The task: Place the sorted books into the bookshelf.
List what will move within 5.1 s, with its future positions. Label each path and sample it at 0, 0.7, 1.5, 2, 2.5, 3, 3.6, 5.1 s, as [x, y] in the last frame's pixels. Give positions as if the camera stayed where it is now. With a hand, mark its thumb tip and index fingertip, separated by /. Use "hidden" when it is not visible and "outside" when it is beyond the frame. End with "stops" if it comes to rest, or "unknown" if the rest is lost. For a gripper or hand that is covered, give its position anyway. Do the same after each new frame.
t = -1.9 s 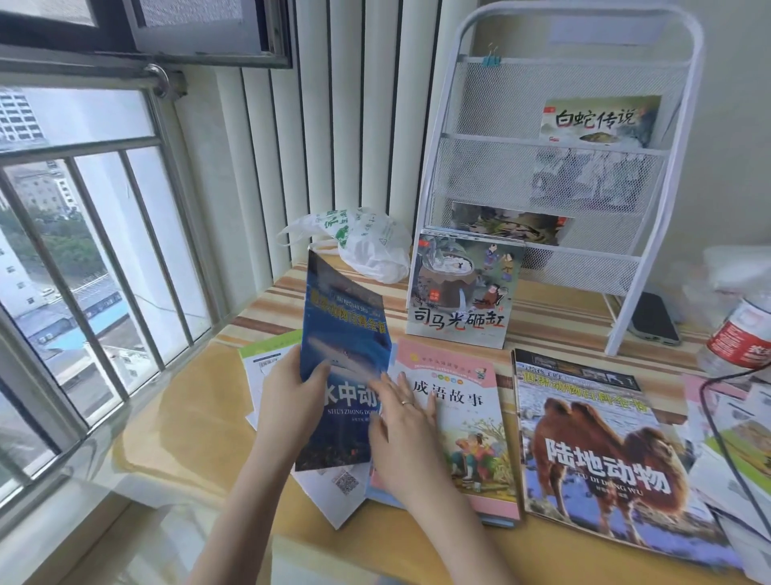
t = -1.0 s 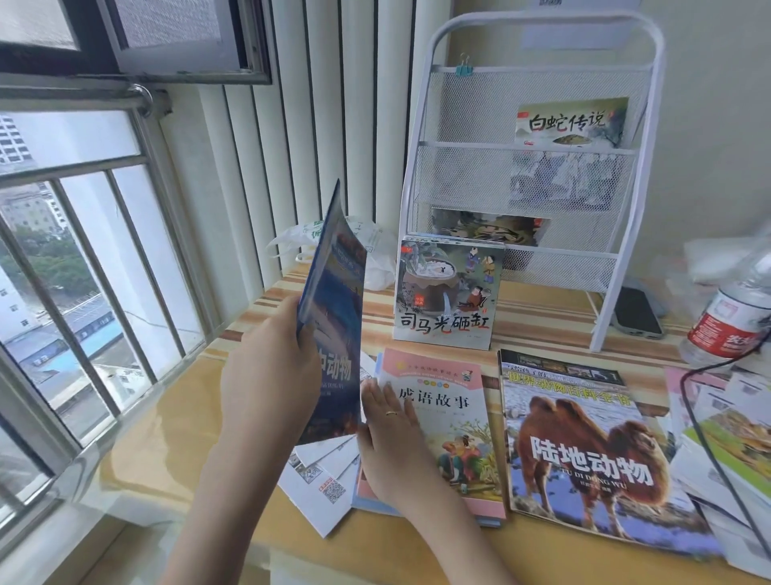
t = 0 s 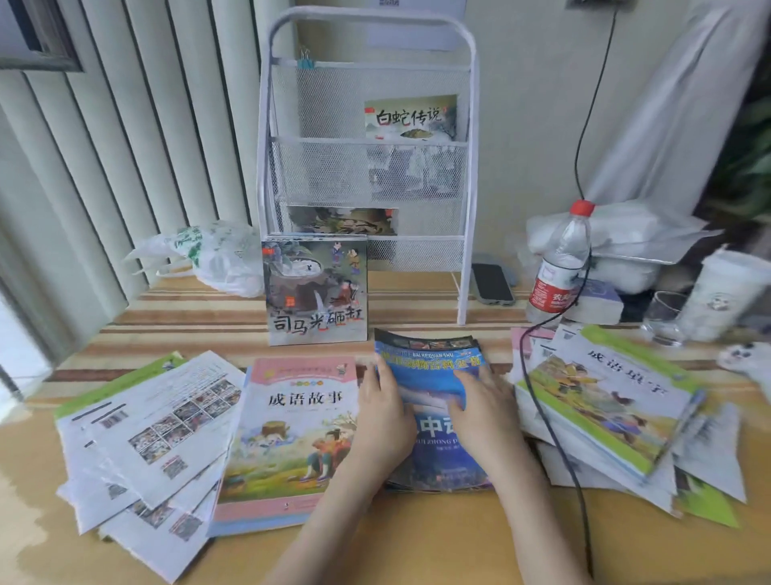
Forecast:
blue shark-cover book: [435, 413] [441, 418] [468, 412] stops
bunch of booklets with dark Pangu cover: [157, 452] [157, 452] [157, 452] [171, 449] [168, 453] [168, 466] [161, 470] [187, 328]
left hand: [398, 399]/[373, 353] [409, 404]/[403, 355] [168, 416]/[140, 387] [91, 422]/[76, 395] [70, 430]/[50, 402] [103, 434]/[96, 430] [113, 456]/[69, 432] [131, 361]/[144, 347]
right hand: [452, 391]/[458, 363] [446, 396]/[465, 367] [229, 413]/[232, 373] [254, 422]/[230, 372] [205, 393]/[232, 345] [154, 424]/[226, 377] [150, 429]/[221, 383] [254, 351]/[245, 327]

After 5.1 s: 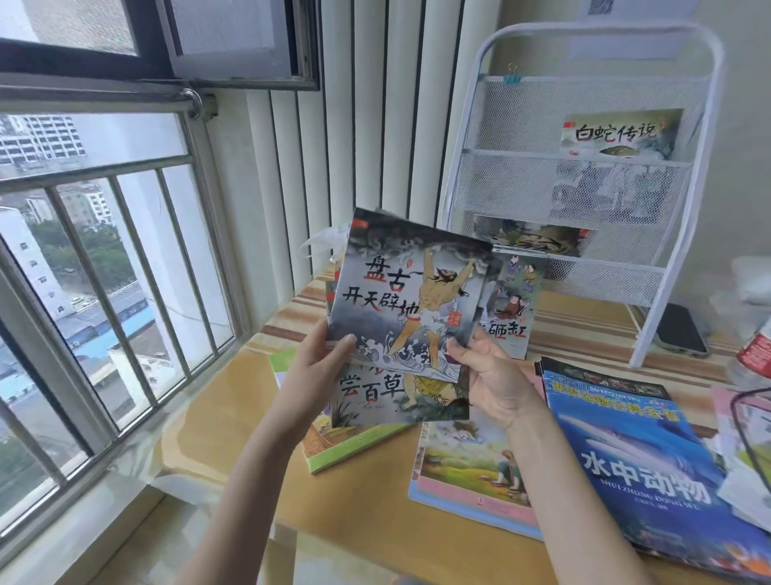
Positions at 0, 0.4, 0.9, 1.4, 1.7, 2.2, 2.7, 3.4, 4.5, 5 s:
bunch of booklets with dark Pangu cover: [407, 316] [499, 358] [503, 370] [522, 352] [521, 379] [512, 379] [504, 367] [489, 293] [498, 285] [498, 290]
left hand: [352, 333]/[365, 324] [434, 336]/[444, 316] [466, 341]/[470, 344] [452, 312]/[476, 335] [471, 318]/[479, 337] [470, 353]/[447, 376] [464, 368]/[468, 377] [457, 308]/[430, 316] [460, 311]/[432, 284] [458, 309]/[442, 313]
right hand: [442, 347]/[439, 324] [555, 331]/[538, 317] [533, 335]/[528, 329] [553, 329]/[557, 323] [558, 332]/[527, 329] [532, 354]/[513, 346] [508, 365]/[507, 374] [503, 313]/[526, 328] [513, 318]/[532, 323] [513, 321]/[529, 325]

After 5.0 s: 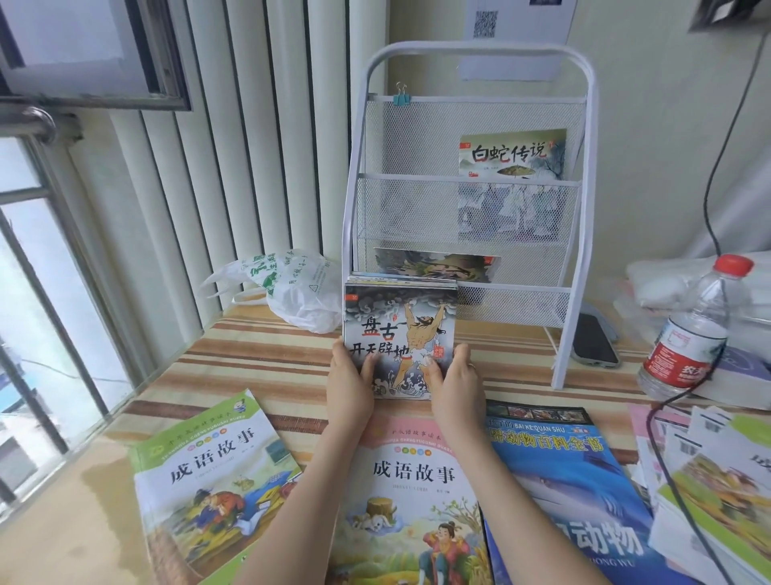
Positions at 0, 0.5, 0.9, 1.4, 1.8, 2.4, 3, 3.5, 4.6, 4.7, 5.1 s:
pink idiom story book stack: [410, 507] [410, 507] [410, 507] [402, 499] [267, 459] [235, 477] [302, 407] [372, 469] [387, 517] stops
green idiom story book: [217, 485] [217, 485] [217, 485] [217, 485] [217, 485] [250, 562] hidden hidden hidden hidden hidden
left hand: [372, 352]/[355, 358] [367, 381]/[328, 360] [351, 424]/[359, 423] [375, 425]/[357, 412] [186, 401]/[172, 391] [136, 429]/[121, 415] [251, 357]/[220, 334] [353, 424]/[337, 396] [369, 443]/[319, 408] [389, 432]/[352, 397] [638, 454]/[629, 427]
right hand: [432, 358]/[449, 360] [430, 371]/[458, 352] [419, 442]/[425, 413] [424, 441]/[435, 409] [301, 440]/[308, 419] [269, 443]/[272, 426] [357, 382]/[359, 360] [403, 439]/[399, 411] [406, 453]/[448, 414] [433, 444]/[462, 407] [706, 481]/[710, 431]

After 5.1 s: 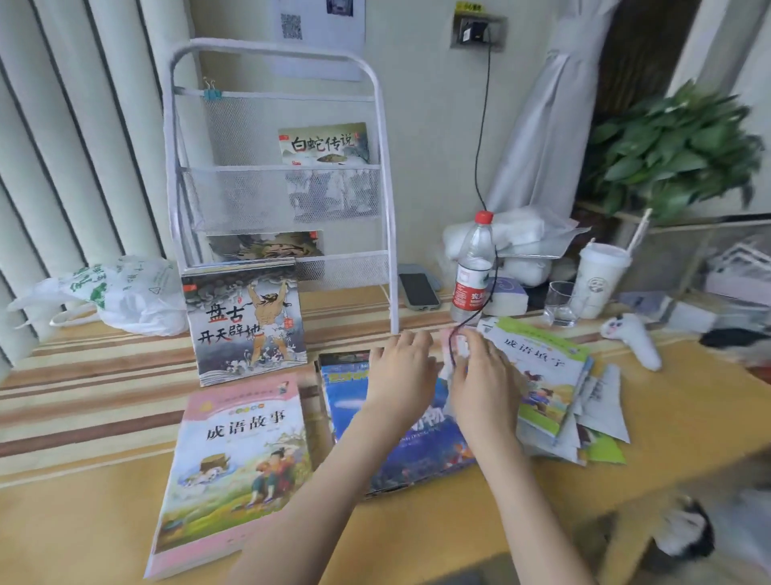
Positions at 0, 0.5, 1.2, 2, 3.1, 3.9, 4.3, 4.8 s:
green idiom crossword book stack: [536, 368] [523, 368] [511, 356] [533, 362] [248, 431] [239, 436] stops
bunch of booklets with orange carp cover: hidden hidden hidden hidden [522, 385] [522, 385] [522, 385] [509, 361]
left hand: [428, 353]/[424, 338] [438, 385]/[454, 347] [459, 348]/[470, 360] [514, 359]/[497, 360] [219, 421]/[190, 445] [361, 372]/[356, 362] [451, 384]/[447, 375] [447, 385]/[457, 368]
right hand: [465, 357]/[465, 325] [485, 403]/[516, 363] [509, 368]/[500, 355] [539, 377]/[522, 386] [282, 415]/[300, 422] [388, 373]/[383, 366] [483, 446]/[485, 376] [493, 373]/[489, 377]

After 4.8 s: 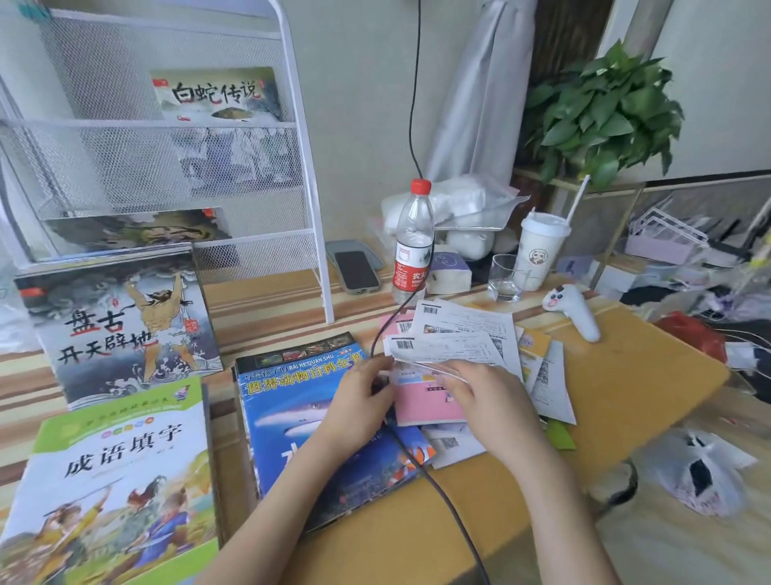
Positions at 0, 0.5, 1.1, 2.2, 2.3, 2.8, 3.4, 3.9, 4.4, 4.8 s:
bunch of booklets with orange carp cover: [455, 350] [434, 360] [430, 300] [418, 318] [409, 322] [410, 335] [336, 290] [122, 324] [126, 331] [116, 331]
left hand: [389, 383]/[400, 363] [396, 384]/[414, 368] [367, 334]/[362, 368] [388, 375]/[368, 358] [394, 365]/[378, 341] [405, 353]/[397, 339] [277, 287]/[266, 309] [62, 329]/[45, 331] [68, 349]/[21, 335] [276, 332]/[264, 287]
right hand: [439, 370]/[434, 373] [424, 388]/[421, 382] [476, 304]/[569, 239] [475, 327]/[472, 326] [469, 324]/[466, 329] [461, 323]/[445, 326] [397, 287]/[385, 303] [192, 303]/[201, 317] [208, 311]/[228, 317] [365, 316]/[371, 316]

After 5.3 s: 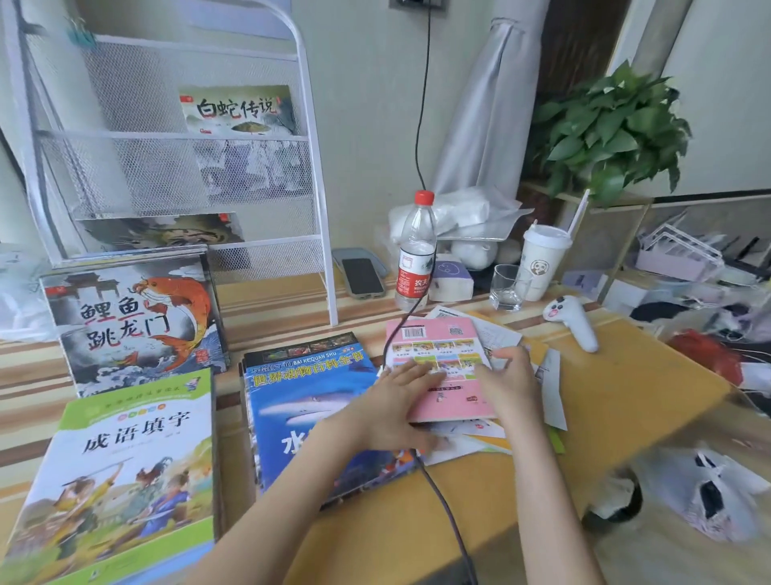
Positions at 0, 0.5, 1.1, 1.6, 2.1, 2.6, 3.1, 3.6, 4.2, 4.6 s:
pink idiom crossword book: [441, 365] [443, 347] [386, 293] [137, 457] [150, 474] [147, 476] [126, 479] stops
booklets with orange sun and giant cover: [492, 335] [492, 335] [492, 335] [492, 335] [492, 335] [492, 335] [492, 335] [463, 348] [456, 352] [454, 319]
left hand: [437, 436]/[442, 365] [431, 355]/[436, 342] [318, 289]/[306, 317] [60, 429]/[16, 403] [87, 443]/[47, 436] [110, 444]/[53, 439] [239, 375]/[201, 334] [439, 382]/[404, 345] [402, 367]/[395, 347] [405, 318]/[417, 324]
right hand: [479, 363]/[493, 354] [491, 367]/[485, 328] [404, 321]/[407, 315] [161, 417]/[189, 390] [204, 417]/[228, 389] [197, 428]/[210, 435] [288, 378]/[289, 354] [474, 373]/[502, 355] [493, 362]/[479, 341] [532, 304]/[498, 320]

